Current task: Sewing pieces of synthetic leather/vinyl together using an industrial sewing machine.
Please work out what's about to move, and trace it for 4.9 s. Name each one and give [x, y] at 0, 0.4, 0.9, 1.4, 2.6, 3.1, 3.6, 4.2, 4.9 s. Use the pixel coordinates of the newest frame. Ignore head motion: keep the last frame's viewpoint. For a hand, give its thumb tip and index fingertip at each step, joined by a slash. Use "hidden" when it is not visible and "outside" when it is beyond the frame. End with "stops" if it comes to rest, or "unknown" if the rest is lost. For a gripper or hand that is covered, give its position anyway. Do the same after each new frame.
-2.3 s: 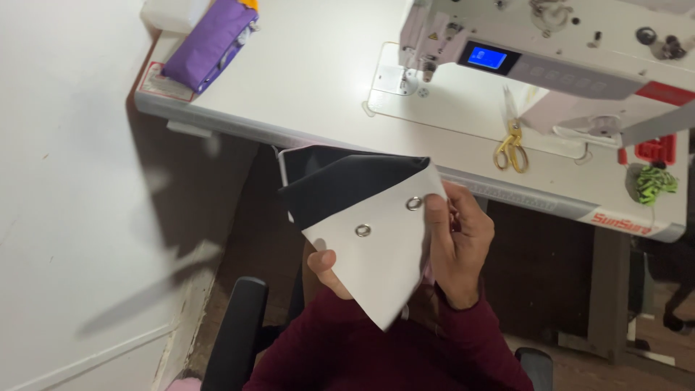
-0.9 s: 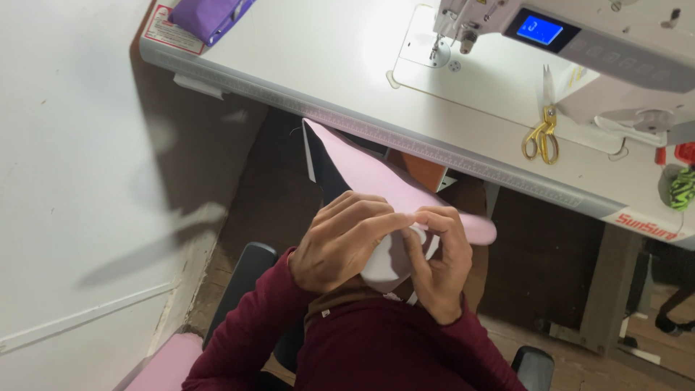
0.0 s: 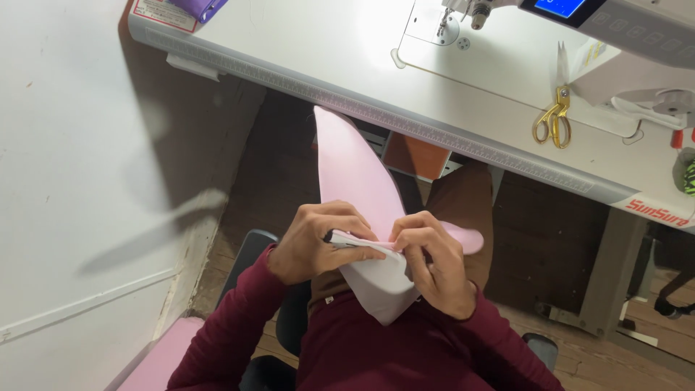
white, black and pink vinyl panels: [367, 206] [367, 208] [370, 208] [368, 210] [364, 219] [340, 240] [339, 136] [346, 120] [349, 117]
left hand: [375, 251]/[371, 238] [381, 247]/[380, 240] [372, 260]/[372, 247] [387, 259]/[389, 247] [366, 234]/[360, 222] [357, 181]/[363, 139] [429, 63]/[434, 54] [433, 50]/[430, 34] [432, 50]/[428, 48]
right hand: [401, 239]/[395, 244] [388, 255]/[394, 231] [413, 243]/[404, 240] [394, 255]/[401, 245] [399, 240]/[407, 233] [400, 188]/[398, 186] [416, 93]/[424, 103] [408, 85]/[416, 77] [415, 75]/[423, 65]

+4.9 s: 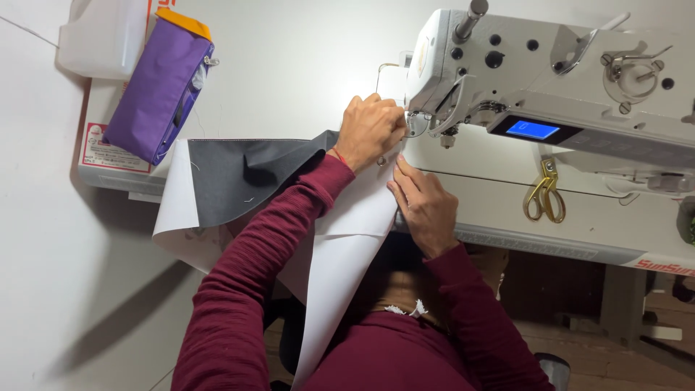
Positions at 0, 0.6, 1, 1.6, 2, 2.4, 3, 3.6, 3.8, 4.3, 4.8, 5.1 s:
white, black and pink vinyl panels: [331, 223] [330, 217] [330, 220] [329, 221] [326, 216] [329, 211] [329, 212] [330, 229] [319, 211] [318, 195] stops
left hand: [400, 126]/[396, 126] [379, 72]/[375, 76] [402, 128]/[393, 112] [403, 133]/[396, 134] [400, 123]/[391, 123] [396, 103]/[389, 105] [374, 78]/[373, 83] [382, 165]/[399, 147] [382, 158]/[398, 147] [382, 155]/[397, 140] [386, 150]/[401, 133] [386, 148]/[400, 132]
right hand: [389, 177]/[394, 165] [397, 174]/[399, 160] [391, 169]/[396, 158] [390, 171]/[398, 164] [389, 171]/[396, 163] [391, 170]/[396, 160] [396, 171]/[399, 161] [392, 173]/[398, 164] [392, 172]/[399, 159] [391, 173]/[399, 153] [394, 166]/[401, 145] [393, 165]/[401, 145]

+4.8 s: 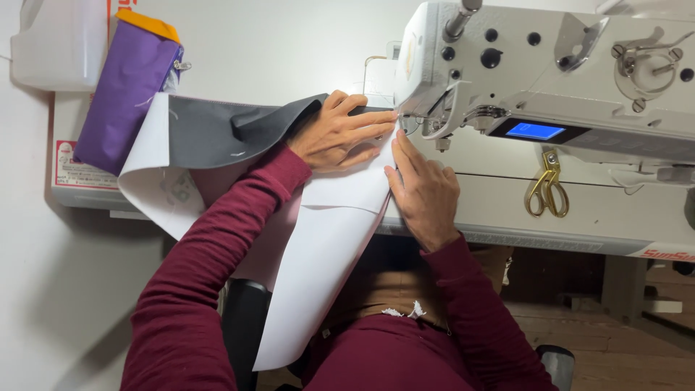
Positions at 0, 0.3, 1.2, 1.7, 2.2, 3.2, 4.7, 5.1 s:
white, black and pink vinyl panels: [304, 201] [307, 197] [306, 198] [286, 165] [272, 168] [275, 163] [272, 160] [268, 161]
left hand: [379, 145]/[393, 125] [378, 143]/[393, 124] [378, 141]/[392, 121] [383, 155]/[391, 137] [382, 164]/[393, 133] [382, 165]/[398, 132] stops
right hand: [388, 163]/[394, 139] [387, 161]/[394, 138] [387, 160]/[393, 137] [381, 170]/[393, 151] [382, 179]/[387, 160] [382, 178]/[387, 158] [579, 191]/[589, 176] [550, 211]/[605, 182]

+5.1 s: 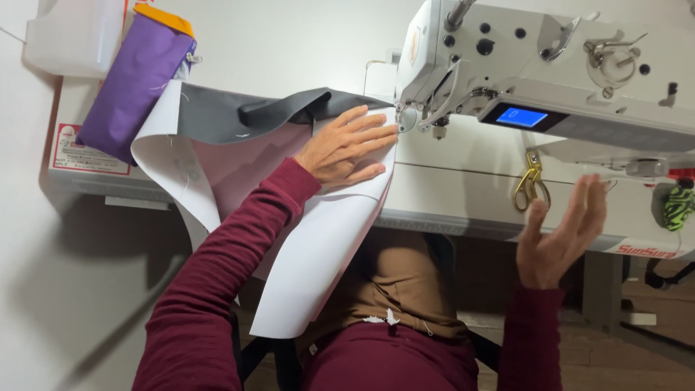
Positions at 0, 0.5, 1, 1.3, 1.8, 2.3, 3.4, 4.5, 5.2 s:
white, black and pink vinyl panels: [277, 154] [274, 149] [274, 144] [274, 143] [289, 131] [284, 180] [291, 179] [280, 169] [283, 160]
left hand: [382, 167]/[396, 133] [382, 159]/[393, 131] [384, 153]/[395, 124] [384, 151]/[396, 124] [329, 161]/[330, 154] [315, 266]/[335, 250] [326, 207]/[336, 192] [376, 184]/[393, 160] [368, 185]/[390, 164]
right hand: [537, 201]/[583, 175] [466, 191]/[497, 160] [461, 191]/[490, 160] [458, 193]/[486, 163] [393, 214]/[399, 192] [377, 246]/[375, 214] [390, 200]/[386, 174] [386, 200]/[386, 176] [377, 209]/[387, 176]

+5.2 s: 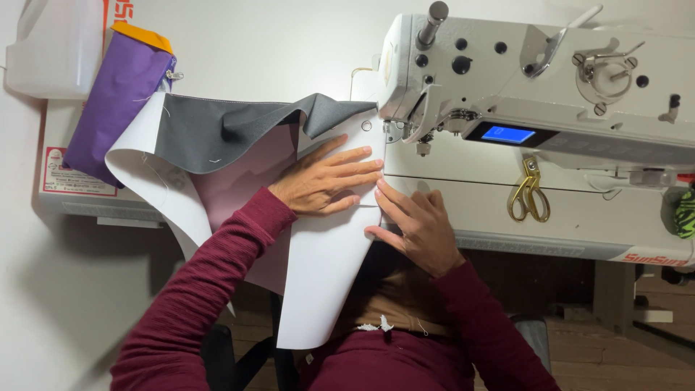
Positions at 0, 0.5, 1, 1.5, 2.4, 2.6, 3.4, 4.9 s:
white, black and pink vinyl panels: [266, 176] [260, 170] [263, 170] [267, 177] [263, 172] [262, 172] [264, 166] [269, 162]
left hand: [356, 196]/[379, 174] [361, 191]/[377, 167] [367, 179]/[382, 157] [364, 182]/[380, 155] [364, 181]/[379, 155] [364, 180]/[379, 154] [367, 178]/[381, 148] [370, 170]/[385, 148]
right hand: [365, 223]/[373, 189] [365, 220]/[375, 188] [365, 218]/[371, 185] [365, 220]/[374, 185] [364, 215]/[375, 181] [363, 215]/[376, 180] [364, 207]/[376, 174] [368, 205]/[376, 179]

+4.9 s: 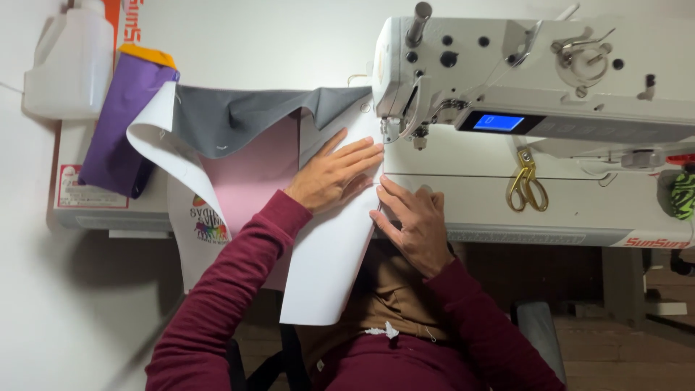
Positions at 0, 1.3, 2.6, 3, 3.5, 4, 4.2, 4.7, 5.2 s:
white, black and pink vinyl panels: [274, 174] [274, 175] [271, 167] [276, 160] [275, 158] [273, 153] stops
left hand: [370, 177]/[383, 155] [369, 189]/[381, 174] [368, 198]/[382, 165] [366, 197]/[382, 164] [366, 187]/[381, 159] [366, 178]/[380, 153] [366, 178]/[381, 151] [368, 178]/[380, 146] [360, 174]/[370, 147]
right hand: [370, 210]/[377, 184] [371, 212]/[385, 192] [375, 204]/[382, 179] [374, 202]/[384, 178] [374, 195]/[385, 173] [373, 188]/[384, 169] stops

